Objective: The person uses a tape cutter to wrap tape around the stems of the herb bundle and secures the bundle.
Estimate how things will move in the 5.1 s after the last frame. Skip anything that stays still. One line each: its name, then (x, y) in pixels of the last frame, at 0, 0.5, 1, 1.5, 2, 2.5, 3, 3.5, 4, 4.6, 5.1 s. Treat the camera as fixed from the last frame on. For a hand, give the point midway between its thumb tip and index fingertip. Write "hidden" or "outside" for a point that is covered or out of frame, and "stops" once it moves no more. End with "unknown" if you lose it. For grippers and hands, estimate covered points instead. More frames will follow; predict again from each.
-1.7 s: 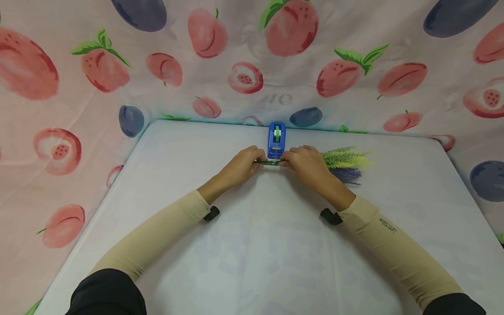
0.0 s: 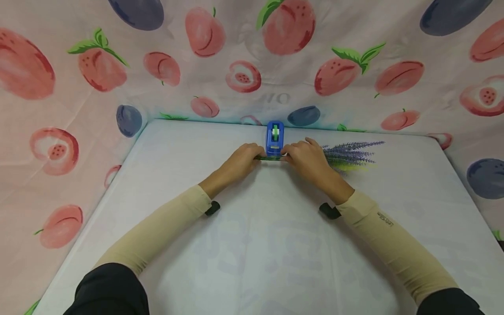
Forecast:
left hand: (265, 160) (264, 158) (266, 157) (270, 147) (269, 143) (269, 146) (271, 150) stops

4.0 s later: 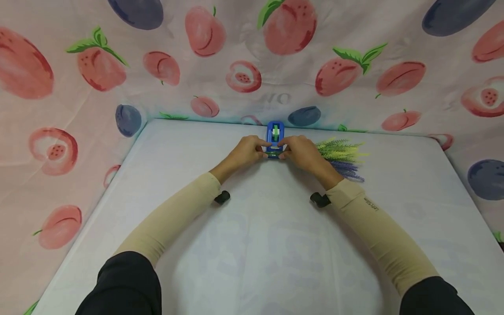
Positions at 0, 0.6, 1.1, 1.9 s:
left hand: (271, 150) (271, 150) (270, 152) (262, 160)
right hand: (279, 152) (279, 152) (280, 154) (286, 169)

